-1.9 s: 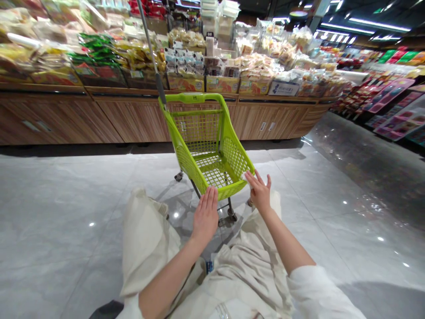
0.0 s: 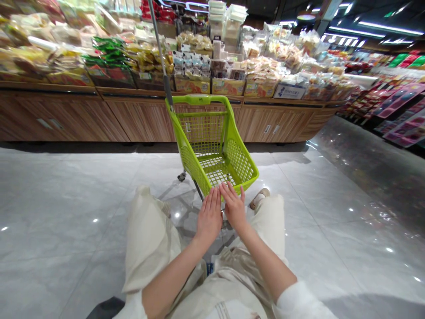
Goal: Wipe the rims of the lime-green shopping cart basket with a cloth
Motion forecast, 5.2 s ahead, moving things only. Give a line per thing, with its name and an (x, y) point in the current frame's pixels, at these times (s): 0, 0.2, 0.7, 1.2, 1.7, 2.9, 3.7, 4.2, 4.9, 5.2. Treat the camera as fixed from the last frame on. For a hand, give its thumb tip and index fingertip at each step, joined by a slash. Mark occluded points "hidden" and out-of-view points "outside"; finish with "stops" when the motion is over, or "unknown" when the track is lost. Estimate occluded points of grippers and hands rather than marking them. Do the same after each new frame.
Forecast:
lime-green shopping cart: (212, 152) (212, 152) (212, 153) (211, 153) (213, 153) (212, 157) (228, 155) stops
small white cloth: (222, 185) (243, 181) (223, 186) (247, 179) (250, 179) (192, 200) (233, 176) (239, 172) (245, 168) (218, 192)
left hand: (219, 211)/(220, 191) (218, 210)/(219, 191) (219, 210)/(220, 191) (220, 210)/(220, 190) (218, 210)/(220, 191) (189, 210)/(190, 189) (213, 215)/(214, 193) (211, 214)/(212, 193) (213, 217)/(215, 196) (214, 219)/(216, 197)
right hand: (230, 203)/(218, 186) (253, 194)/(242, 178) (229, 204)/(217, 186) (249, 197)/(246, 176) (260, 191)/(249, 176) (200, 210)/(188, 201) (236, 191)/(227, 176) (247, 182)/(237, 169) (248, 181)/(238, 170) (229, 204)/(215, 194)

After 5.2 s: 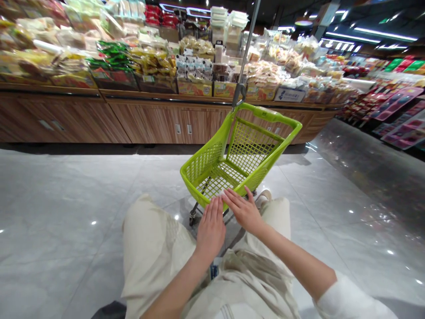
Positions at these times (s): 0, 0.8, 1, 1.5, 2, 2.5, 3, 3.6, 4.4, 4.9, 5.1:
lime-green shopping cart: (233, 159) (234, 158) (234, 159) (234, 156) (236, 155) (241, 159) (247, 163) stops
small white cloth: (223, 194) (234, 184) (229, 188) (230, 178) (233, 169) (236, 174) (219, 184) (215, 188) (247, 176) (239, 178) (216, 188)
left hand: (220, 220)/(223, 198) (222, 221)/(222, 198) (222, 221)/(222, 198) (217, 210)/(217, 189) (212, 201)/(208, 182) (212, 203)/(208, 185) (213, 207)/(210, 187) stops
right hand: (235, 206)/(221, 195) (243, 195)/(233, 182) (240, 198)/(228, 188) (238, 188)/(227, 179) (242, 176)/(231, 169) (244, 185)/(233, 174) (225, 199)/(216, 183) (222, 204)/(210, 189) (249, 191)/(243, 174) (244, 195)/(238, 176) (229, 202)/(216, 187)

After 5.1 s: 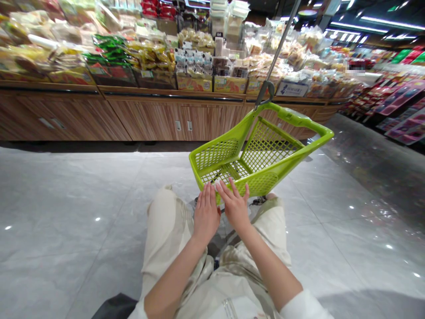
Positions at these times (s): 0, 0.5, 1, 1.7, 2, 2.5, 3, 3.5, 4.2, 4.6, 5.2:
small white cloth: (218, 184) (223, 182) (232, 179) (238, 177) (241, 176) (244, 175) (250, 173) (251, 173) (220, 185) (219, 185) (243, 176)
right hand: (230, 198)/(217, 184) (234, 197)/(222, 182) (242, 194)/(230, 178) (243, 195)/(235, 175) (247, 192)/(238, 174) (250, 190)/(241, 173) (254, 188)/(247, 171) (253, 189)/(246, 171) (232, 199)/(219, 184) (229, 200)/(217, 184) (249, 192)/(241, 174)

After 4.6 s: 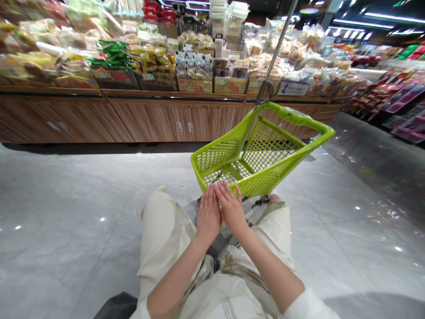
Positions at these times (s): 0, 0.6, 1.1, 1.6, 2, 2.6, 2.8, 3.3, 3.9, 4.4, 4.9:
small white cloth: (218, 185) (243, 175) (245, 175) (246, 175) (234, 179) (247, 174) (237, 179) (243, 177) (232, 182) (223, 188) (252, 174)
right hand: (228, 199)/(216, 184) (249, 191)/(240, 174) (251, 190)/(243, 172) (249, 191)/(243, 173) (242, 193)/(233, 178) (251, 188)/(242, 172) (243, 194)/(233, 176) (253, 188)/(240, 176) (246, 195)/(232, 181) (233, 204)/(219, 187) (257, 190)/(248, 171)

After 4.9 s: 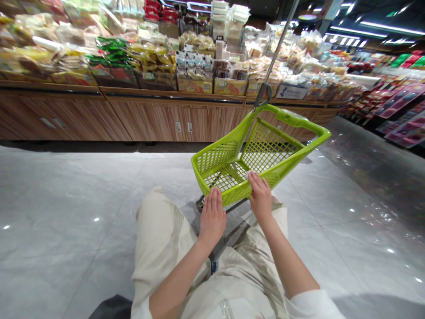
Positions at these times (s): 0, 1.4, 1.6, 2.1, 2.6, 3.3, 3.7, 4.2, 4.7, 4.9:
small white cloth: (250, 175) (250, 176) (222, 189) (241, 179) (256, 172) (253, 174) (230, 184) (222, 189) (234, 181) (226, 188)
right hand: (255, 191)/(247, 172) (255, 191)/(248, 174) (229, 204)/(218, 190) (247, 195)/(239, 177) (262, 187)/(255, 169) (259, 189)/(250, 171) (244, 198)/(229, 183) (231, 205)/(217, 191) (243, 198)/(231, 182) (237, 202)/(222, 188)

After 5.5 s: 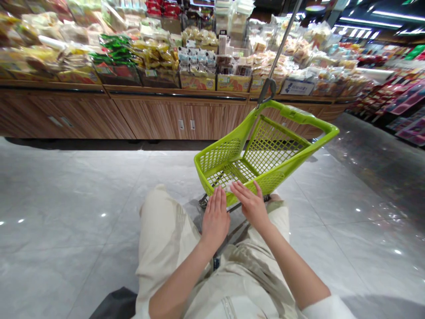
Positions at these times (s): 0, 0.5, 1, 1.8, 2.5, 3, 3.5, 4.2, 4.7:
small white cloth: (232, 185) (225, 189) (235, 183) (241, 181) (259, 171) (258, 173) (239, 182) (230, 186) (252, 175)
right hand: (246, 200)/(230, 186) (237, 205)/(222, 190) (244, 200)/(231, 182) (254, 195)/(240, 180) (267, 187)/(259, 168) (266, 188)/(256, 171) (252, 198)/(238, 181) (238, 202)/(225, 189) (262, 190)/(248, 175)

